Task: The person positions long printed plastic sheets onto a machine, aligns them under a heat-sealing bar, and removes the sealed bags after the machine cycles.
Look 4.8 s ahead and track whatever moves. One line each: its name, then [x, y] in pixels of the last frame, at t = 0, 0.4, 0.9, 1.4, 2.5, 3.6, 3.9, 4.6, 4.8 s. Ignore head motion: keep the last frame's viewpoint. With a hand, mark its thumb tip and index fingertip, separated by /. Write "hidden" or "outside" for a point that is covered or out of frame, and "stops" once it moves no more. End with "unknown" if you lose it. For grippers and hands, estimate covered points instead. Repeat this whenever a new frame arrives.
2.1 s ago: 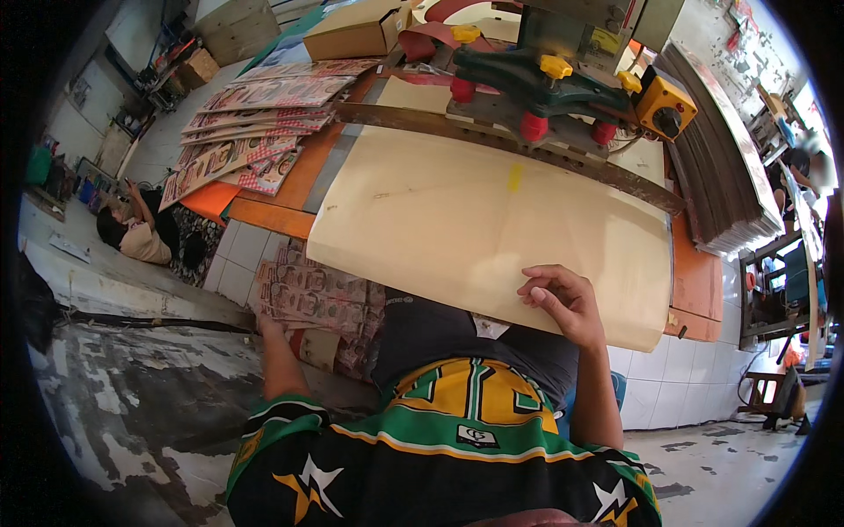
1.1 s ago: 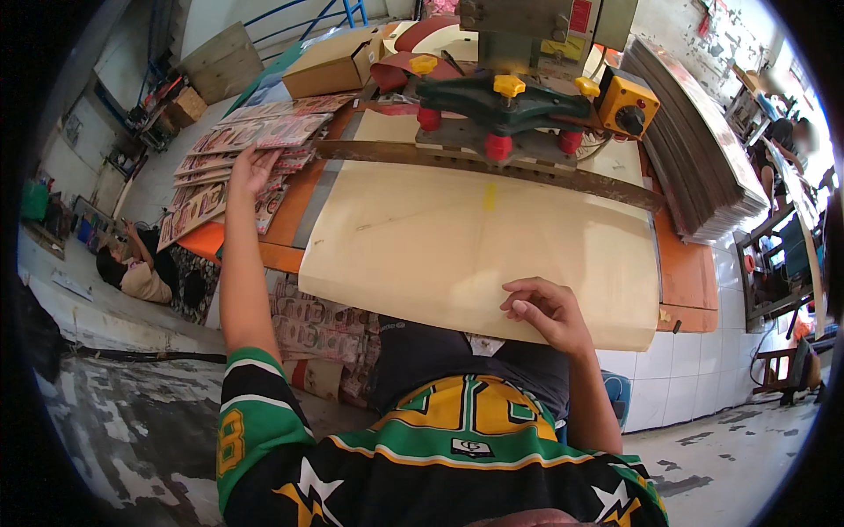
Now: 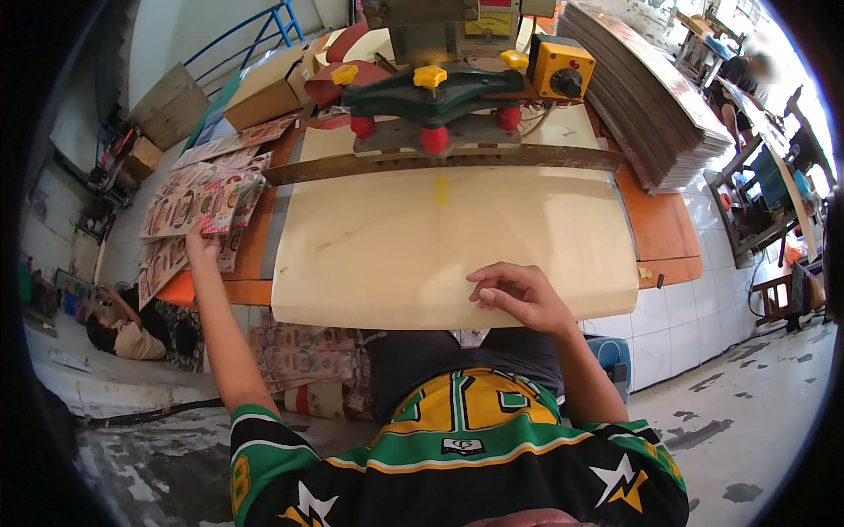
pink printed plastic bag bundle: [198, 204] [198, 220] [215, 263] [218, 288] [287, 372] [312, 351] stops
left hand: [201, 215]/[201, 212] [194, 247]/[196, 242] [220, 288]/[224, 277] [228, 304]/[233, 293] [303, 372]/[309, 364] [185, 298]/[182, 294] [198, 243]/[203, 239] [192, 223]/[205, 223] [188, 218]/[199, 218]

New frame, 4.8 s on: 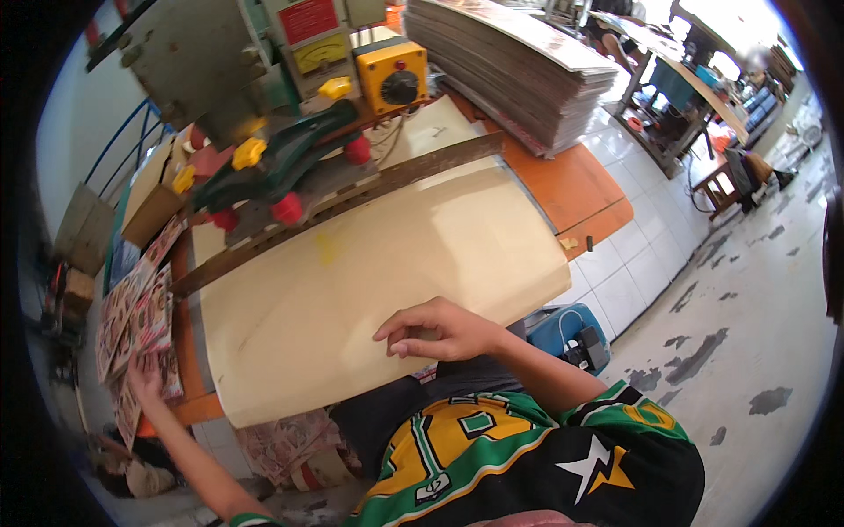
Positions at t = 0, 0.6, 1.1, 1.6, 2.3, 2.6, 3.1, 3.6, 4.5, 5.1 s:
pink printed plastic bag bundle: [145, 320] [140, 323] [134, 350] [187, 468] [251, 451] [284, 442] stops
pink printed plastic bag bundle: [127, 406] [127, 406] [127, 406] [127, 406] [127, 406] [127, 406] [127, 406] [135, 388] [138, 351] [138, 363]
left hand: [130, 352]/[139, 348] [127, 346]/[131, 340] [126, 360]/[130, 355] [194, 482]/[193, 474] [259, 454]/[260, 447] [247, 461]/[252, 457] [144, 420]/[142, 410] [141, 380]/[154, 374] [128, 350]/[129, 350] [140, 355]/[140, 350]

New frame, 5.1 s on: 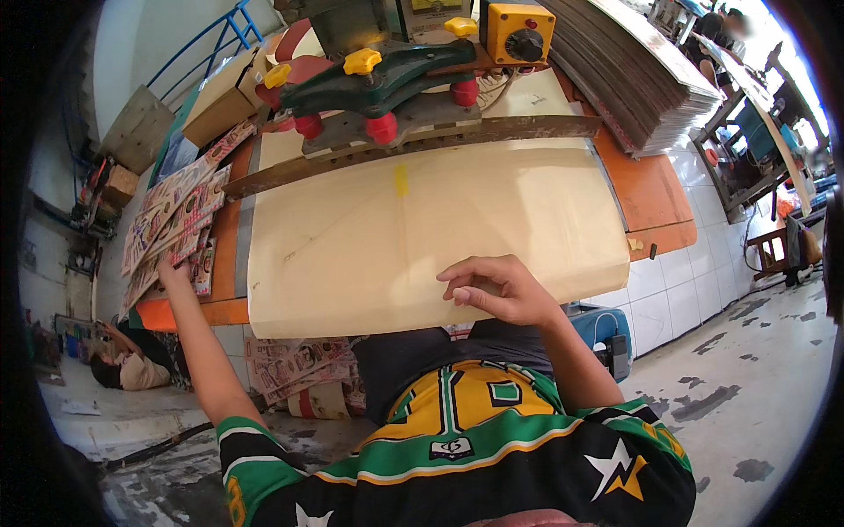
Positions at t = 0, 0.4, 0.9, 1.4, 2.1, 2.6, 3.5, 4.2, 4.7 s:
pink printed plastic bag bundle: [164, 257] [135, 273] [155, 218] [166, 213] [164, 212] [166, 208] [162, 222] [163, 248] [169, 239]
left hand: [166, 251]/[167, 246] [137, 279]/[140, 273] [162, 213]/[163, 210] [169, 232]/[171, 237] [159, 226]/[171, 243] [168, 208]/[174, 211] [169, 227]/[171, 230] [161, 258]/[161, 258] [161, 261]/[163, 260]

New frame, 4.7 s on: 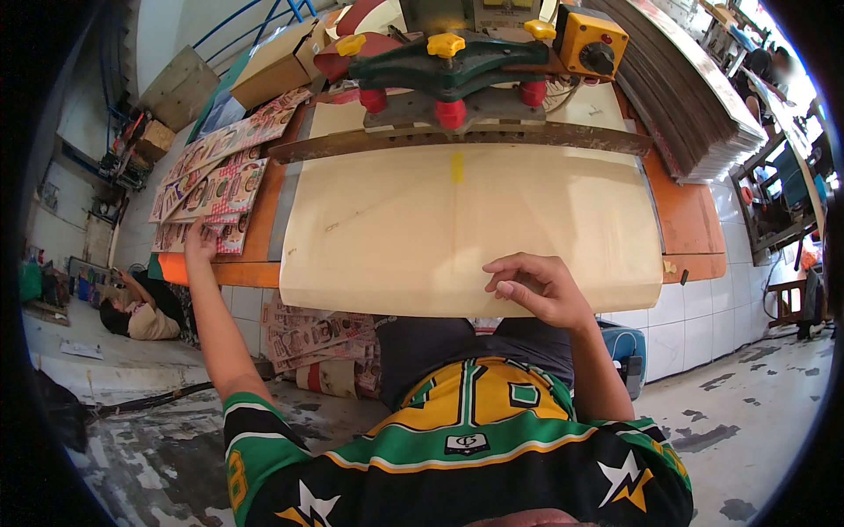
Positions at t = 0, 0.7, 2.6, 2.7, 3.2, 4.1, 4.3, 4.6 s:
pink printed plastic bag bundle: [218, 191] [214, 192] [217, 192] [222, 189] [218, 197] [213, 220] [213, 213] [215, 211]
left hand: [200, 214]/[202, 213] [201, 206]/[205, 209] [199, 201]/[205, 202] [208, 197]/[214, 198] [201, 208]/[207, 204] [197, 234]/[202, 232] [197, 229]/[199, 228] [197, 231]/[192, 237]

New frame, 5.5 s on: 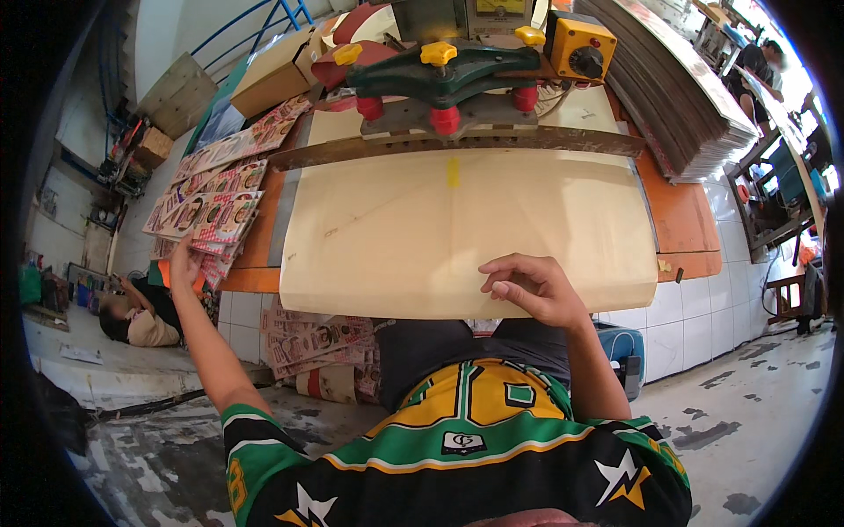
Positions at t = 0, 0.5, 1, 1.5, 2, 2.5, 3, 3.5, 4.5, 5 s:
pink printed plastic bag bundle: [207, 215] [211, 207] [204, 208] [202, 211] [205, 212] [205, 209] [203, 206] [205, 202] [197, 207] [190, 204]
left hand: [190, 230]/[192, 230] [201, 220]/[203, 217] [200, 225]/[201, 219] [192, 228]/[192, 227] [195, 233]/[195, 235] [183, 231]/[186, 236] [165, 234]/[173, 242] [173, 232]/[182, 237] [162, 243]/[167, 240] [160, 232]/[162, 231]

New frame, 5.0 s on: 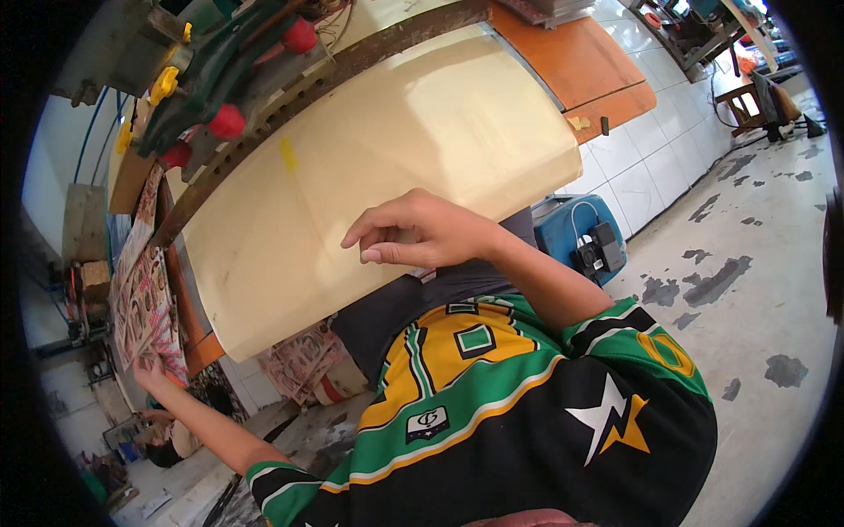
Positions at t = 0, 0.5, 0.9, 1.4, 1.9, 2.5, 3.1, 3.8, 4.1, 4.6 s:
left hand: [134, 355]/[135, 352] [139, 342]/[140, 338] [142, 344]/[143, 337] [140, 348]/[141, 341] [146, 342]/[145, 339] [146, 344]/[147, 341] [138, 352]/[139, 348] [130, 340]/[141, 338] [137, 356]/[151, 350] [136, 332]/[143, 329]
right hand: [371, 259]/[354, 247] [370, 255]/[356, 241] [370, 256]/[355, 243] [366, 257]/[350, 246] [366, 256]/[350, 245] [367, 256]/[351, 245] [368, 254]/[352, 246] [378, 245]/[361, 237] stops

